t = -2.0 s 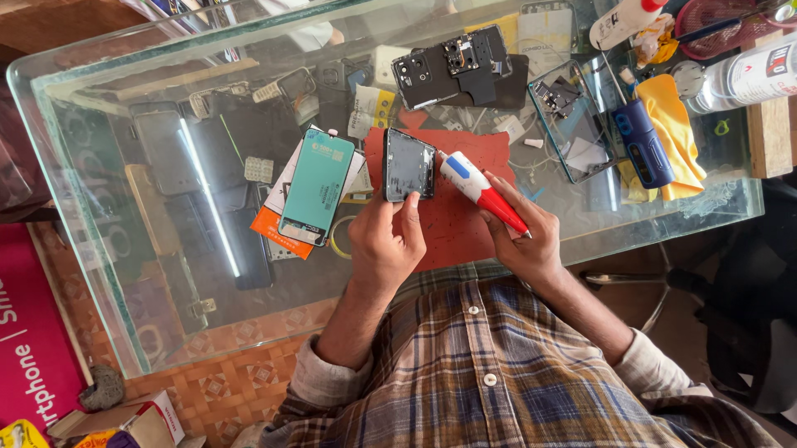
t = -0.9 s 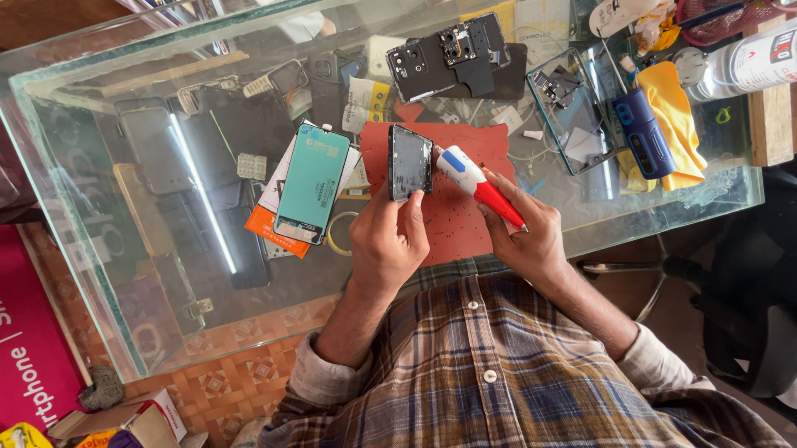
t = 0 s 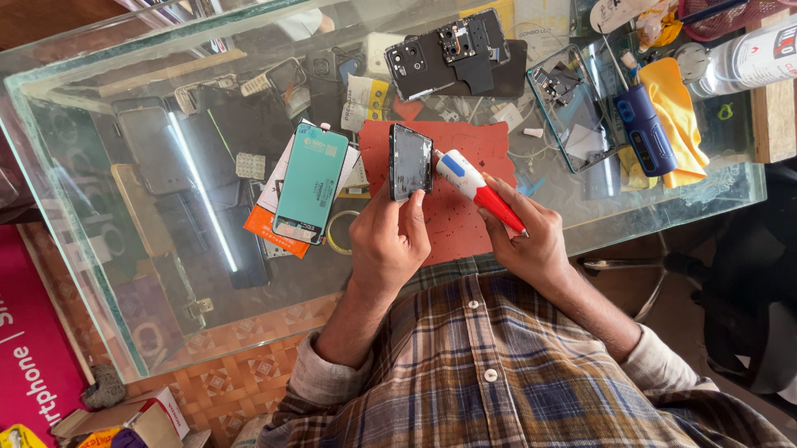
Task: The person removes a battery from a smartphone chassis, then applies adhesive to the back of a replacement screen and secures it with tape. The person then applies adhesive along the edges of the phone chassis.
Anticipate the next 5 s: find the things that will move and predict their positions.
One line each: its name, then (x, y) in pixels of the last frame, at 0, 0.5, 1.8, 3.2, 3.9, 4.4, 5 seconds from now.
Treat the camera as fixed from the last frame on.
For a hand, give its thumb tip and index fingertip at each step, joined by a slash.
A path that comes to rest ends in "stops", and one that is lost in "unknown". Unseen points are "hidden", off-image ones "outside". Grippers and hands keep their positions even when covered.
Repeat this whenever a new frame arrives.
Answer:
dark smartphone chassis: (410, 162) (411, 162) (409, 160) (409, 159) (399, 161) (389, 175) (407, 185)
red and white adhesive tube: (479, 190) (480, 195) (481, 209) (482, 225) (493, 233) (537, 198) (520, 195)
left hand: (419, 194)/(411, 180) (419, 195)/(412, 184) (416, 192)/(411, 183) (417, 193)/(410, 186) (406, 194)/(393, 174) (302, 187)/(346, 155) (312, 184)/(374, 172)
right hand: (482, 210)/(490, 178) (483, 215)/(490, 181) (485, 227)/(490, 194) (487, 244)/(489, 209) (498, 249)/(501, 214) (546, 217)/(538, 188) (536, 210)/(518, 180)

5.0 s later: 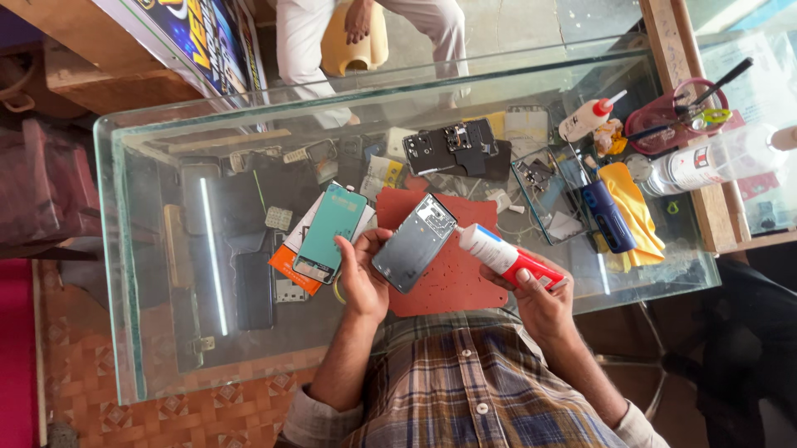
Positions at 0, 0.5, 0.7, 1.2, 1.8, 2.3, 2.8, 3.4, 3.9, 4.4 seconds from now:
dark smartphone chassis: (415, 243) (432, 250) (433, 248) (435, 249) (439, 249) stops
red and white adhesive tube: (511, 259) (493, 241) (489, 227) (496, 222) (502, 232) (489, 240) stops
left hand: (335, 234)/(387, 230) (390, 229)/(423, 229) (404, 233)/(422, 230) (427, 236)/(428, 219) (435, 240)/(427, 205) (440, 243)/(434, 209) stops
right hand: (524, 271)/(508, 247) (509, 241)/(482, 221) (504, 227)/(473, 209) (511, 220)/(480, 205) (501, 243)/(507, 217) (490, 257)/(497, 226) (489, 255)/(496, 224) (488, 254)/(495, 227) (488, 254)/(494, 227) (489, 259)/(493, 234)

